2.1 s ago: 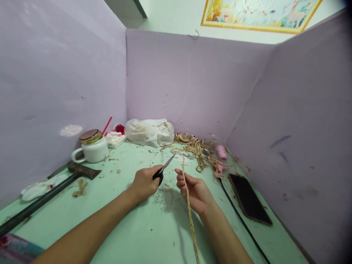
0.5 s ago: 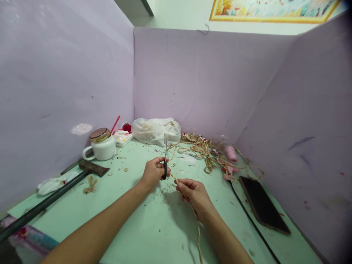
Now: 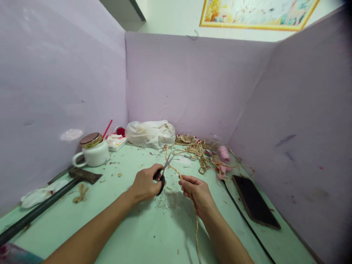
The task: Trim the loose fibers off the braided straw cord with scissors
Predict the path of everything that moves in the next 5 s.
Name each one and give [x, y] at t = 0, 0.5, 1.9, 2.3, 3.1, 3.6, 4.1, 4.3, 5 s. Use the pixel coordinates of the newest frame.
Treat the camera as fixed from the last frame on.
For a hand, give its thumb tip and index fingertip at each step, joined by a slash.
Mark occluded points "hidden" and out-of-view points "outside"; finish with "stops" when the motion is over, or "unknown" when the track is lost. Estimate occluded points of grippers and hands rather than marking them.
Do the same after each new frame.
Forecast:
black-handled scissors: [164, 169] [170, 180] [167, 172] [164, 169] [170, 179] [169, 182] [168, 177] [161, 167] [170, 181]
braided straw cord: [186, 186] [188, 188] [181, 190] [174, 189] [189, 191] stops
left hand: [164, 180]/[166, 172] [162, 190]/[171, 176] [172, 181]/[170, 176] [172, 175]/[166, 167] [165, 190]/[172, 176] [163, 191]/[172, 177] [162, 186]/[169, 185] [164, 177]/[165, 169] [163, 190]/[171, 176]
right hand: [179, 181]/[180, 177] [180, 183]/[179, 179] [179, 192]/[174, 184] [171, 187]/[169, 187] [180, 180]/[179, 179] [180, 181]/[178, 180] [180, 181]/[180, 177] [181, 182]/[179, 174] [181, 181]/[181, 180]

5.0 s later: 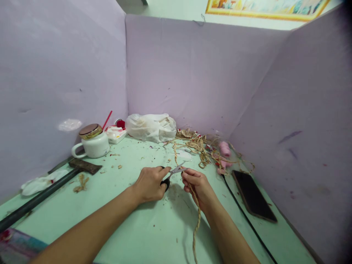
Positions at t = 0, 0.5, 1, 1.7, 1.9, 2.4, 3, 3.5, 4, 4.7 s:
black-handled scissors: [170, 175] [169, 175] [171, 174] [159, 156] [161, 158] [159, 155] [158, 153] [169, 172] [169, 171] [148, 158]
braided straw cord: [190, 187] [190, 189] [190, 187] [171, 187] [171, 187] [171, 186] [176, 185] [192, 186] [195, 188] [175, 188]
left hand: [163, 184]/[171, 169] [162, 184]/[172, 171] [161, 183]/[172, 179] [167, 164]/[164, 156] [168, 165]/[165, 155] [168, 164]/[163, 154] [166, 162]/[162, 154] [161, 182]/[170, 170] [158, 179]/[169, 169] [150, 166]/[150, 162]
right hand: [182, 175]/[181, 174] [181, 176]/[181, 178] [182, 175]/[179, 173] [169, 189]/[168, 188] [169, 182]/[167, 183] [170, 186]/[169, 188] [173, 183]/[171, 177] [186, 168]/[184, 166] [187, 168]/[186, 164] [174, 184]/[168, 180]

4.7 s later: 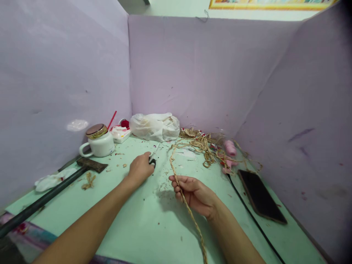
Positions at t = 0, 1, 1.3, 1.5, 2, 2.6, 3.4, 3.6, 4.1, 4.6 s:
black-handled scissors: [152, 157] [140, 162] [137, 163] stops
braided straw cord: [179, 187] [177, 181] [185, 180] [184, 181] [175, 185] [173, 188] [175, 197] [179, 195] [178, 198] [180, 200]
left hand: [154, 165]/[154, 161] [178, 130]/[177, 131] [171, 140]/[173, 141] [172, 147]/[172, 149] [175, 164]/[173, 166] [172, 165]/[171, 166] [167, 155]/[166, 156] [164, 154]/[165, 155] [159, 150]/[161, 150] [160, 154]/[161, 155]
right hand: [178, 183]/[172, 178] [178, 182]/[176, 178] [182, 174]/[180, 177] [180, 176]/[179, 180] [171, 179]/[169, 183] [166, 192]/[166, 195] [179, 210]/[173, 212] [179, 208]/[178, 210] [179, 209]/[174, 202] [181, 208]/[182, 204]

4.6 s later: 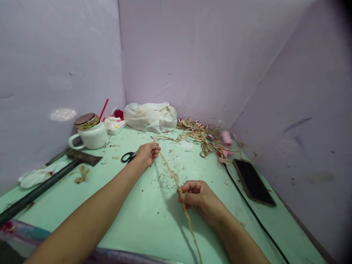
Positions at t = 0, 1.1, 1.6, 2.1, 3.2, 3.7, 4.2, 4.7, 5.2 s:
black-handled scissors: [131, 155] [142, 142] [181, 165] [182, 171] [173, 159] [164, 151] [172, 156] [181, 173] [179, 171]
braided straw cord: [179, 190] [197, 174] [204, 172] [205, 177] [195, 176] [181, 182] [190, 176] [200, 178] [202, 180]
left hand: [157, 146]/[159, 147] [140, 149]/[140, 143] [175, 174]/[182, 161] [170, 176]/[185, 162] [180, 164]/[177, 162] [174, 158]/[168, 150] [179, 163]/[176, 159] [172, 180]/[186, 166] [168, 176]/[183, 164]
right hand: [181, 198]/[182, 194] [195, 174]/[195, 172] [202, 170]/[202, 170] [196, 175]/[195, 171] [196, 175]/[191, 175] [185, 183]/[178, 182] [192, 178]/[186, 174] [196, 178]/[193, 171] [195, 178]/[192, 172]

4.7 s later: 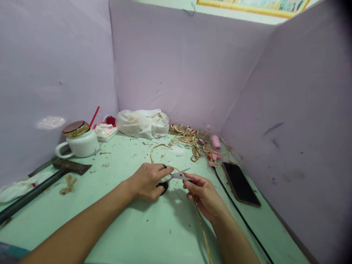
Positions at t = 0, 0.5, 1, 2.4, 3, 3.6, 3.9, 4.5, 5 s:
black-handled scissors: [170, 178] [168, 176] [168, 174] [171, 178] [172, 176] [172, 177] [172, 174] [152, 156] [159, 158]
braided straw cord: [187, 182] [189, 184] [189, 183] [194, 174] [194, 172] [194, 171] [193, 171] [168, 193] [166, 193]
left hand: [161, 186]/[175, 171] [158, 182]/[172, 170] [157, 179]/[172, 171] [162, 185]/[171, 175] [162, 185]/[170, 172] [161, 187]/[171, 174] [164, 183]/[172, 176] [159, 162]/[155, 154] [167, 167]/[164, 156]
right hand: [183, 182]/[181, 176] [182, 182]/[180, 176] [183, 181]/[181, 176] [191, 173]/[192, 172] [195, 174]/[192, 171] [198, 174]/[193, 171] [196, 174]/[192, 172] [171, 206]/[173, 202] [168, 203]/[159, 192]

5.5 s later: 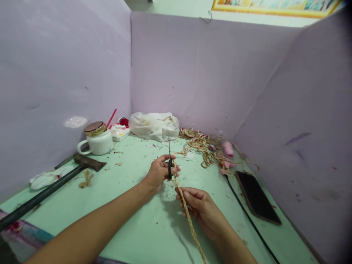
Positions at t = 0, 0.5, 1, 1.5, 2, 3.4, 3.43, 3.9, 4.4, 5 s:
black-handled scissors: [170, 160] [171, 159] [177, 169] [182, 179] [181, 179] [173, 163] [173, 162] [182, 179] [182, 181] [178, 169]
braided straw cord: [181, 195] [182, 197] [200, 191] [206, 196] [205, 197] [190, 190] [190, 189] [208, 199] [207, 202] [207, 198]
left hand: [179, 170]/[174, 158] [179, 169]/[175, 158] [177, 180]/[180, 171] [172, 187]/[182, 175] [171, 187]/[182, 175] [180, 171]/[176, 162] [180, 171]/[176, 162] [172, 188]/[183, 176] [170, 189]/[183, 176] [175, 179]/[180, 174]
right hand: [183, 192]/[176, 190] [183, 192]/[179, 194] [195, 183]/[194, 183] [199, 182]/[196, 177] [197, 182]/[193, 178] [187, 188]/[185, 188] [187, 187]/[186, 188] [197, 186]/[195, 180] [194, 187]/[190, 182] [196, 187]/[195, 182]

